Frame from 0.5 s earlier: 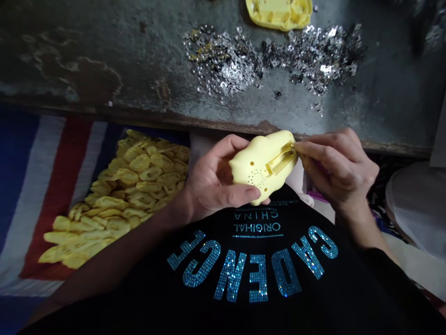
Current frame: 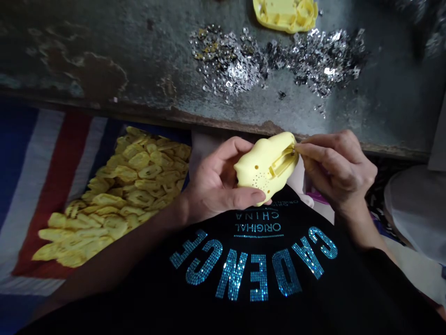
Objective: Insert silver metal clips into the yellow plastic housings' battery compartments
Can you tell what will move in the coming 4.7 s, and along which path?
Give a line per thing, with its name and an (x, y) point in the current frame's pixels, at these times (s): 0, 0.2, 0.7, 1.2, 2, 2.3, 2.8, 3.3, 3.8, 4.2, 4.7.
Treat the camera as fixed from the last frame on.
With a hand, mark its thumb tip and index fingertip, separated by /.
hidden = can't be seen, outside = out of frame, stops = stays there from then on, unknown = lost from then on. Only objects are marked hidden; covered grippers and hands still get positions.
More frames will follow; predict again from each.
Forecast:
yellow plastic housing: (267, 166) (268, 167) (273, 168) (281, 174) (273, 171) (275, 170) (296, 194) (300, 205) (284, 149) (254, 165) (225, 141)
silver metal clip: (293, 147) (290, 149) (297, 152) (299, 156) (303, 163) (303, 162) hidden hidden hidden hidden hidden
left hand: (271, 201)/(254, 157) (273, 198)/(253, 157) (273, 214)/(265, 165) (276, 225)/(277, 170) (254, 190)/(251, 157) (267, 201)/(264, 165) (282, 246)/(310, 179) (282, 253)/(320, 170) (273, 176)/(275, 133) (254, 163)/(246, 147) (206, 130)/(210, 137)
right hand: (304, 154)/(292, 150) (300, 155)/(288, 151) (299, 153)/(295, 137) (295, 162)/(295, 146) (309, 167)/(302, 150) (305, 163)/(299, 146) (303, 169)/(308, 149) (308, 180)/(324, 159) (297, 163)/(303, 150) (259, 166)/(265, 149) (287, 96)/(287, 99)

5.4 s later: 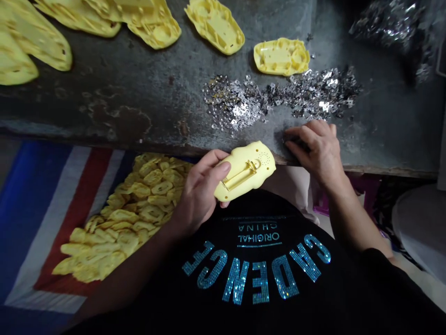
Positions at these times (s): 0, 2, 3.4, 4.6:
yellow plastic housing: (243, 171) hidden (304, 198) (216, 183)
silver metal clip: (284, 139) (264, 189) hidden hidden
right hand: (288, 141)/(287, 137) (276, 197)/(264, 199) (293, 179)/(313, 144) (273, 138)/(271, 132)

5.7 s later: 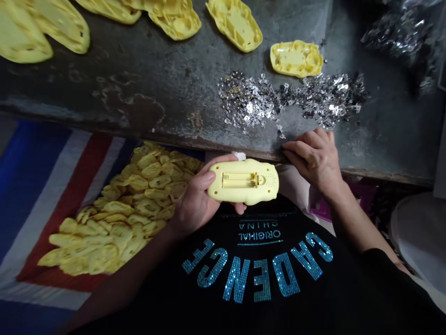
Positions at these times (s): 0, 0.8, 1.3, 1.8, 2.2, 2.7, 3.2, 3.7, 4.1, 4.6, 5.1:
yellow plastic housing: (243, 181) hidden hidden (235, 170) (241, 181) (253, 177) (261, 179) (263, 179) stops
silver metal clip: (282, 149) hidden hidden hidden (280, 166) (295, 171) (288, 184) (281, 186) (282, 185) (281, 183) (277, 181)
right hand: (285, 144)/(282, 143) (269, 153)/(275, 155) (267, 157)/(275, 158) (274, 157)/(281, 160) (288, 159)/(284, 163) (296, 172)/(301, 175) (285, 185)/(294, 190) (281, 187)/(286, 189) (280, 185)/(285, 188) (278, 183)/(283, 186) (278, 181)/(281, 183)

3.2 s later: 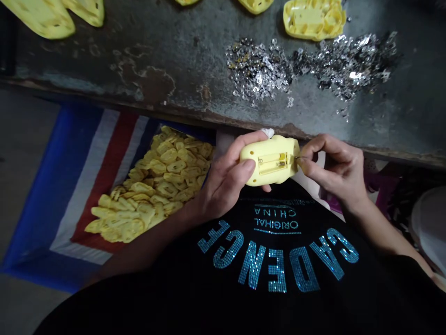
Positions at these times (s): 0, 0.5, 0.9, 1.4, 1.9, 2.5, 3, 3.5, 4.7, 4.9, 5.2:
yellow plastic housing: (270, 161) (272, 162) (275, 162) (277, 162) (274, 161) (279, 161) (279, 161) (286, 161) (164, 158) hidden hidden
yellow plastic housing: (314, 19) (314, 19) (314, 19) (314, 19) (314, 19) (314, 19) (314, 19) (314, 19) (305, 26) outside (303, 132)
silver metal clip: (298, 158) (290, 159) (290, 159) (290, 158) (286, 155) (290, 158) (288, 155) hidden hidden hidden hidden
left hand: (258, 155)/(269, 136) (261, 167)/(270, 139) (263, 175)/(273, 141) (269, 184)/(280, 143) (264, 173)/(272, 139) (267, 180)/(276, 140) (267, 169)/(275, 138) (282, 196)/(300, 148) unknown
right hand: (293, 159)/(304, 165) (289, 160)/(295, 163) (288, 158)/(294, 162) (287, 158)/(292, 162) (287, 156)/(290, 157) (290, 156)/(294, 161) (293, 155)/(293, 157) (286, 163)/(292, 140) (304, 55)/(294, 14) (290, 30)/outside (306, 176)/(334, 89)

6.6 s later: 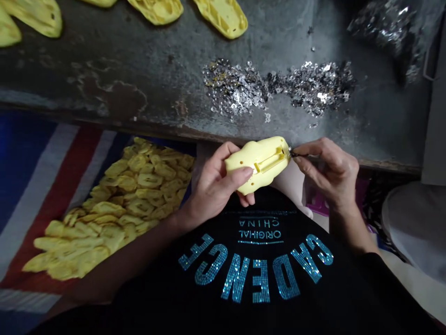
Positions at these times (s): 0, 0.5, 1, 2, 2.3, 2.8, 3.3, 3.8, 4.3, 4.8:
yellow plastic housing: (258, 165) (252, 172) (251, 171) (293, 207) (294, 203) (255, 178) (249, 169) (225, 155) (221, 155) (215, 158)
silver metal clip: (291, 152) (284, 154) (283, 156) hidden hidden hidden hidden hidden hidden hidden
silver metal clip: hidden hidden hidden hidden hidden hidden hidden (269, 120) (262, 137) (263, 150)
left hand: (258, 169)/(239, 162) (255, 177)/(241, 170) (252, 173)/(239, 168) (281, 259)/(312, 165) (282, 249)/(312, 176) (263, 186)/(257, 173) (251, 205)/(234, 155) (222, 172)/(209, 138) (216, 170)/(207, 139) (213, 171)/(201, 143)
right hand: (293, 158)/(292, 158) (289, 162)/(277, 160) (291, 166)/(274, 159) (298, 181)/(310, 157) (300, 178)/(315, 156) (273, 180)/(281, 138) (273, 163)/(274, 167) (274, 130)/(266, 126) (269, 140)/(262, 138) (267, 148)/(265, 149)

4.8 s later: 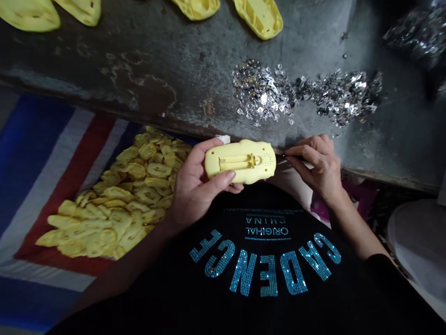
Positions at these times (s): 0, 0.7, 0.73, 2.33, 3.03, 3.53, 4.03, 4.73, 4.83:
yellow plastic housing: (240, 162) (263, 175) (263, 176) (276, 180) (318, 201) (277, 168) (240, 156) (268, 168) (269, 171)
silver metal clip: (282, 155) (280, 175) (281, 176) hidden hidden hidden hidden hidden hidden
silver metal clip: hidden hidden hidden hidden hidden hidden (291, 121) (294, 164) (291, 168)
left hand: (234, 174)/(223, 144) (266, 201)/(256, 155) (267, 202)/(257, 157) unknown
right hand: (286, 154)/(283, 154) (279, 182)/(284, 174) (280, 182)/(284, 174) (288, 178)/(291, 155) (316, 187)/(335, 165) (298, 156)/(299, 134) (296, 122)/(293, 124) (297, 166)/(294, 165) (296, 172)/(292, 173)

